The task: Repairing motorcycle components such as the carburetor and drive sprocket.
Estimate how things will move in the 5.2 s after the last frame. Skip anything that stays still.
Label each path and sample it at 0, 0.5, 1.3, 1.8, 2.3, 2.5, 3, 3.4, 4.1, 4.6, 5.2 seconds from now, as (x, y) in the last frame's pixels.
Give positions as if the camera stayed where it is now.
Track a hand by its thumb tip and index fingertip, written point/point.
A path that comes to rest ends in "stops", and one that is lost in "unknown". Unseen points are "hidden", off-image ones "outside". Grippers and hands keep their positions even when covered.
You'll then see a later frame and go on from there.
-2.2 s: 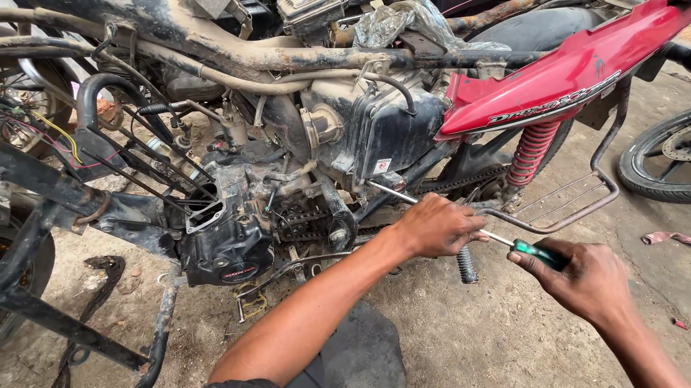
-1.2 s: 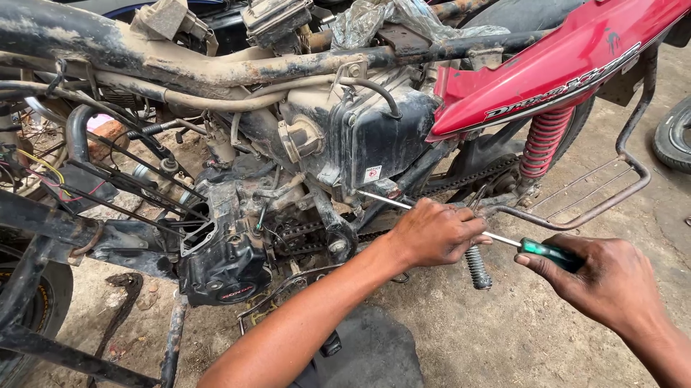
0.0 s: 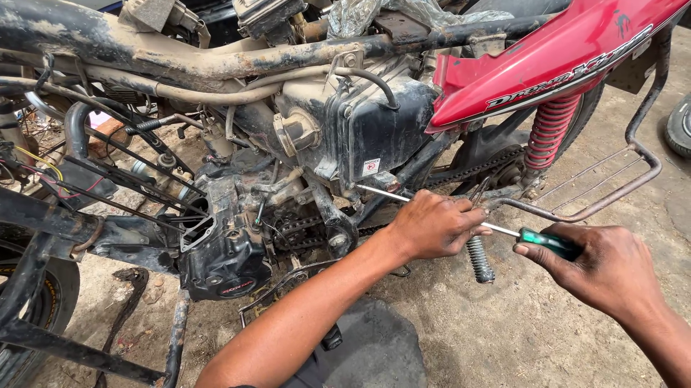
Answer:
left hand: (483, 232)/(477, 220) (482, 235)/(476, 223) (481, 236)/(472, 224) (477, 226)/(473, 216) (451, 229)/(464, 223) (456, 230)/(466, 222) (453, 226)/(464, 216) (457, 227)/(462, 214) (463, 226)/(460, 215) (461, 223)/(459, 211) (434, 228)/(451, 209)
right hand: (516, 252)/(543, 240) (515, 252)/(543, 245) (519, 249)/(548, 252) (533, 246)/(567, 233) (535, 253)/(541, 259) (530, 260)/(533, 242) (528, 244)/(550, 259) (522, 245)/(548, 253) (522, 250)/(563, 253) (526, 242)/(559, 228) (516, 253)/(547, 247)

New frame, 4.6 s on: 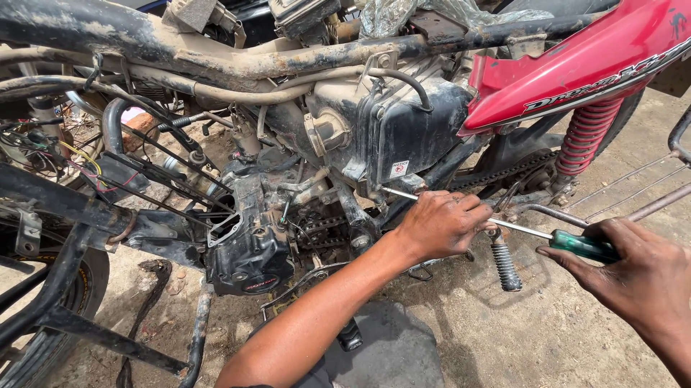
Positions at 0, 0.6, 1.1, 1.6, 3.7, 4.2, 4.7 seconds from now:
green-handled screwdriver: (501, 223) (489, 222) (481, 229) (487, 226) (328, 387) outside outside
left hand: (484, 229)/(483, 217) (456, 233)/(475, 214) (350, 201)/(357, 207) (353, 198)/(354, 208) unknown
right hand: (553, 251)/(589, 238) (542, 262)/(575, 257) (545, 274)/(581, 277) (542, 265)/(574, 253) outside outside (362, 383)/(363, 371)

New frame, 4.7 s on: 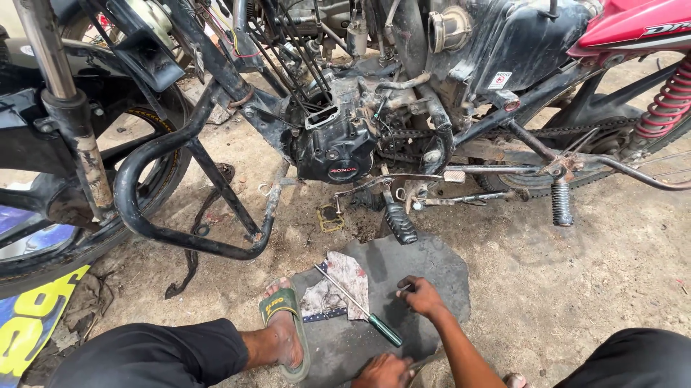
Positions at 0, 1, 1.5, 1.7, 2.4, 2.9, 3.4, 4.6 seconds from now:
blue T-handle socket wrench: hidden (366, 303) (369, 273) (376, 263) (381, 253) (380, 251) (379, 245) (374, 241)
left hand: (409, 365)/(407, 355) (348, 262)/(350, 253) (367, 219)/(364, 215) (370, 204)/(372, 200) (370, 196)/(368, 191) (364, 195)/(370, 193) (373, 189)/(374, 184) (358, 198)/(364, 192)
right hand: (397, 295)/(399, 288) (372, 322)/(363, 339) (372, 290)/(359, 305) (380, 276)/(366, 288) (382, 257)/(372, 272) (379, 274)/(374, 271) (376, 280)/(372, 270) (368, 272)/(374, 260)

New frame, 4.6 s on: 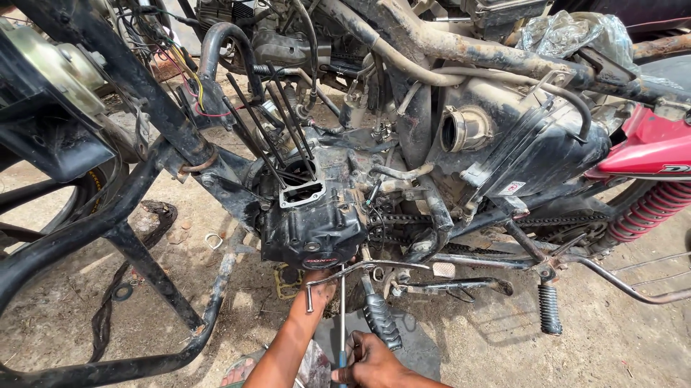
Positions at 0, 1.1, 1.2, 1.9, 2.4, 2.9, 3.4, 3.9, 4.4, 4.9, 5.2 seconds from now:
left hand: (324, 269)/(332, 262) (329, 261)/(335, 254) (327, 258)/(334, 252) (326, 258)/(333, 253) (328, 255)/(335, 251) (330, 256)/(336, 253) (330, 255)/(336, 252) (333, 250)/(335, 244) stops
right hand: (336, 376)/(343, 357) (335, 358)/(334, 341) (340, 356)/(331, 342) (333, 360)/(338, 335) (334, 356)/(339, 332) (333, 356)/(339, 332) (335, 359)/(338, 330) (335, 367)/(333, 342) (365, 387)/(350, 360) outside outside

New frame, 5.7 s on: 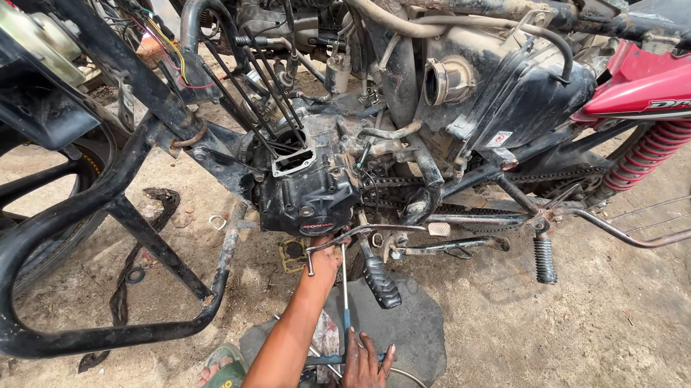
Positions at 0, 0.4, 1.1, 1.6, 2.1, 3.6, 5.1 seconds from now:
blue T-handle socket wrench: (345, 300) (349, 299) (353, 300) (353, 295) (355, 299) (345, 297) (353, 287)
right hand: (346, 360)/(359, 328) (337, 349)/(360, 321) (353, 334)/(345, 323) (356, 362)/(359, 316) (347, 333)/(365, 307) (340, 350)/(362, 313) (351, 340)/(369, 302)

